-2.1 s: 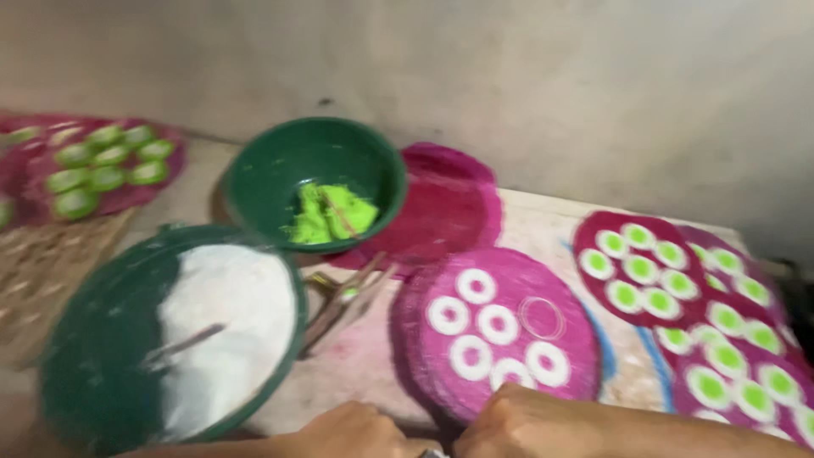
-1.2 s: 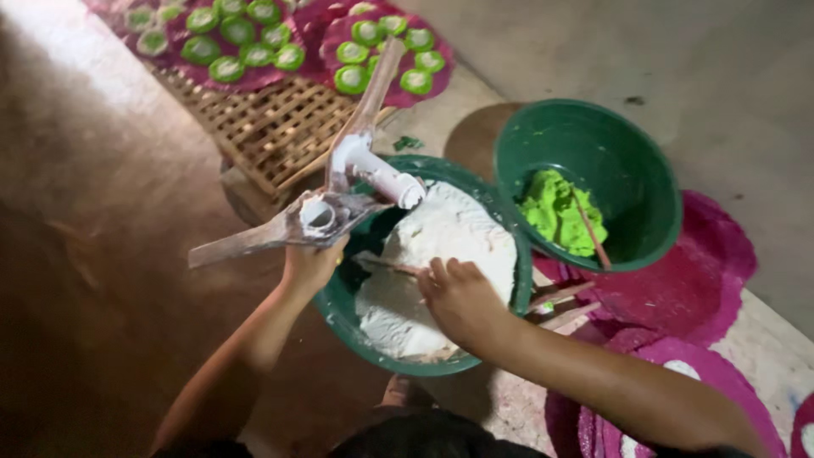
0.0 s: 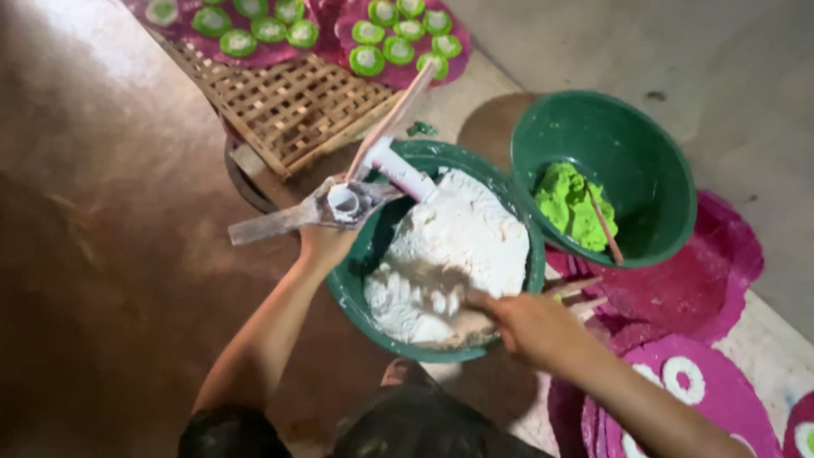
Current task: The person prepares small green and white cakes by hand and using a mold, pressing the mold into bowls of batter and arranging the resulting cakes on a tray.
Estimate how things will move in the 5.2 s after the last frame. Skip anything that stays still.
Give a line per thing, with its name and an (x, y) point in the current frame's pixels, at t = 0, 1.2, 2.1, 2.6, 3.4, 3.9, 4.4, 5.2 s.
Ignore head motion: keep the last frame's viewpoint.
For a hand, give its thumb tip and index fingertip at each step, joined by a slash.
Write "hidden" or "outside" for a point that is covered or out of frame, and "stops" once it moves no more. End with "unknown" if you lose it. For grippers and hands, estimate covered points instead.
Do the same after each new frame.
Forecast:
wooden dough press with brass nozzle: (354, 193) (406, 226) (430, 239) (422, 238) (425, 234) (412, 222) (391, 193) (393, 172)
wooden spatula coated in white dough: (481, 303) (545, 276) (597, 265) (609, 285) (554, 264) (615, 268) (595, 282) (453, 273)
left hand: (372, 206)/(356, 188) (425, 241)/(417, 207) (442, 261)/(445, 226) (437, 258)/(436, 221) (443, 246)/(442, 212) (423, 228)/(427, 188) (406, 202)/(407, 186) (397, 195)/(371, 138)
right hand: (503, 329)/(466, 302) (561, 292)/(538, 278) (539, 279)/(515, 260) (572, 299)/(543, 270) (495, 267)/(482, 247) (557, 277)/(538, 258) (544, 276)/(520, 243) (458, 292)/(449, 268)

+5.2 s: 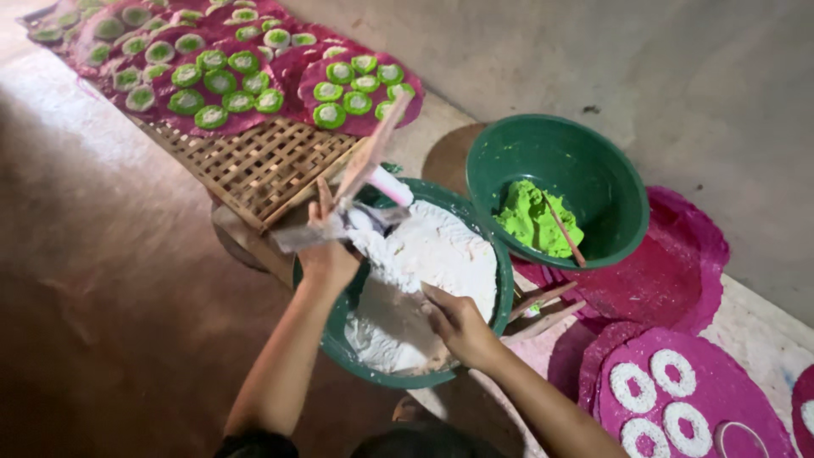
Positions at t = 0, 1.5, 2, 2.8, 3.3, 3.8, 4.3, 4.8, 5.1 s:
wooden dough press with brass nozzle: (354, 214) outside outside outside outside outside (741, 438) (689, 394) (696, 393)
wooden spatula coated in white dough: (426, 299) (394, 328) stops
thin pink ring mold: (741, 444) (741, 444) (741, 444) (741, 444) (651, 449) (641, 410) (664, 400) stops
round tray with pink mesh liner: (687, 410) (687, 410) (644, 446) outside outside stops
left hand: (361, 234)/(329, 186) outside (645, 339)/(643, 337) (578, 428)/(569, 402) (655, 433)/(653, 410) (641, 395)/(630, 375) (684, 318)/(706, 328) (608, 301)/(630, 310) (617, 299)/(635, 312)
right hand: (432, 315)/(420, 294) outside outside outside outside outside outside (737, 426)/outside (742, 426)/outside

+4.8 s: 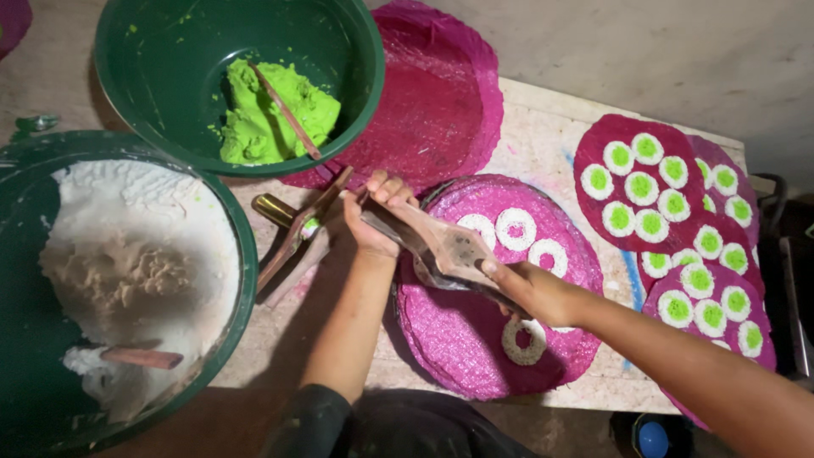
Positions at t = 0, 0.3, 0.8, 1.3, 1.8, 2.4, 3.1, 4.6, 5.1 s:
wooden dough press with brass nozzle: (448, 252) (457, 244) (442, 257) (584, 254) (643, 314) (578, 328) (493, 313) (614, 340) (635, 354)
thin pink ring mold: (429, 271) (429, 271) (433, 271) (437, 272) (473, 302) (504, 339) hidden (493, 334) (498, 337)
left hand: (346, 196)/(371, 193) (360, 185)/(383, 188) (360, 189)/(374, 197) (437, 293)/(434, 227) (463, 327)/(466, 259) (519, 342)/(504, 266) (406, 233)/(423, 253) (472, 338)/(471, 288) (471, 346)/(475, 291)
right hand: (488, 262)/(502, 310) (492, 258)/(500, 281) (480, 266)/(494, 306) (634, 297)/(580, 295) (689, 385)/(614, 347) (625, 376)/(578, 390) (532, 329)/(538, 364) (654, 401)/(601, 400) (667, 425)/(606, 408)

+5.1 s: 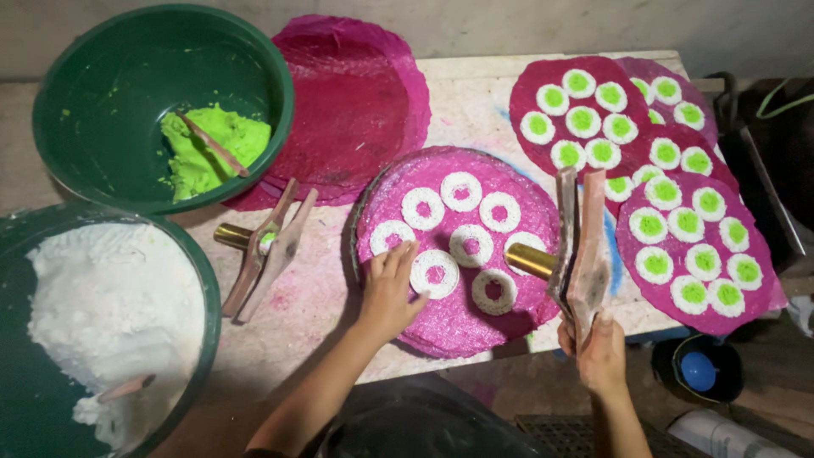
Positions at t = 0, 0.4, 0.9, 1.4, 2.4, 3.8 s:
wooden dough press with brass nozzle: (575, 261) (584, 267) (572, 263) (379, 436) (111, 366) outside
thin pink ring mold: (434, 275) (439, 276) (458, 322) (443, 331) stops
left hand: (426, 295)/(413, 243) (450, 304)/(426, 238) (457, 355)/(458, 288) (376, 443)/(398, 409) (101, 410)/(146, 380) outside
right hand: (611, 315)/(565, 319) (618, 317)/(569, 318) (591, 313)/(563, 320) (444, 429)/(432, 378) (106, 316)/(39, 306) (38, 370)/outside

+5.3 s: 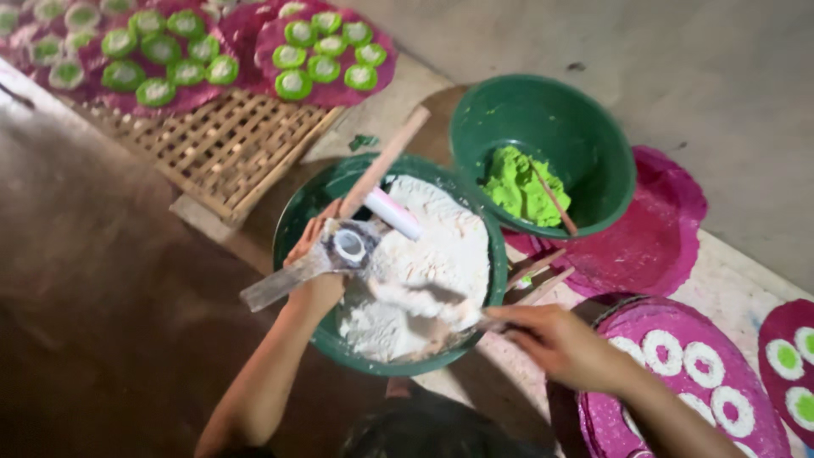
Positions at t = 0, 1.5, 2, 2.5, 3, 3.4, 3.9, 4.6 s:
wooden dough press with brass nozzle: (350, 239) (451, 235) (486, 216) (519, 238) (537, 235) (539, 191) (527, 164) (689, 368)
wooden spatula coated in white dough: (481, 321) (569, 280) (682, 322) (623, 297) (655, 325) (576, 283) (567, 287) hidden
left hand: (362, 249)/(343, 210) (465, 248)/(467, 203) (485, 241)/(498, 222) (525, 256)/(535, 237) (545, 244)/(561, 207) (544, 214)/(555, 177) (526, 180)/(527, 111) (633, 358)/(658, 354)
right hand: (505, 337)/(481, 312) (575, 296)/(557, 275) (636, 326)/(609, 285) (576, 286)/(577, 272) (606, 302)/(603, 275) (572, 294)/(581, 259) (569, 301)/(577, 273) outside

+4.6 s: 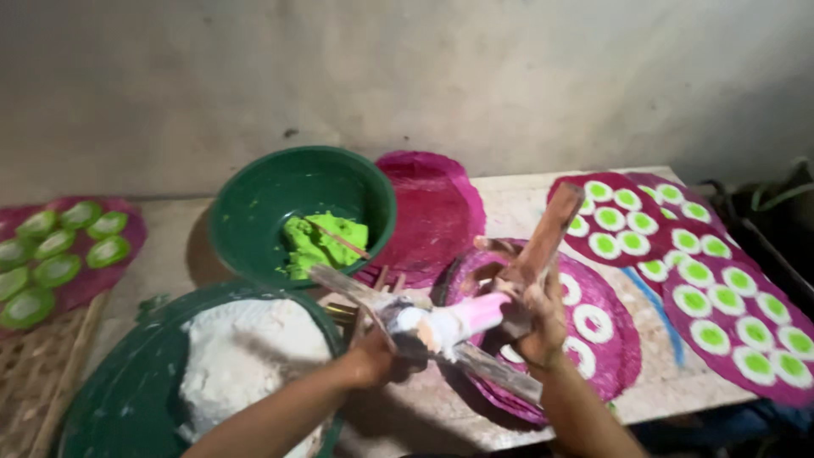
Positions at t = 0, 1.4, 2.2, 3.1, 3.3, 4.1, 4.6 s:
wooden dough press with brass nozzle: (445, 324) (717, 354) (685, 372) (529, 323) (511, 322) (509, 319) (588, 321)
thin pink ring mold: (535, 396) (535, 396) (507, 353) stops
round tray with pink mesh liner: (541, 324) (530, 316) (542, 305) stops
left hand: (423, 340)/(445, 318) (449, 341)/(429, 305) (488, 341)/(483, 338) (445, 273)/(456, 273) (428, 275)/(441, 275) (429, 266)/(447, 270) (505, 315)/(494, 295)
right hand: (533, 289)/(497, 239) (686, 418)/(675, 381) (643, 439)/(643, 403) (568, 330)/(583, 377) (552, 330)/(572, 377) (546, 331)/(561, 371) (634, 339)/(619, 370)

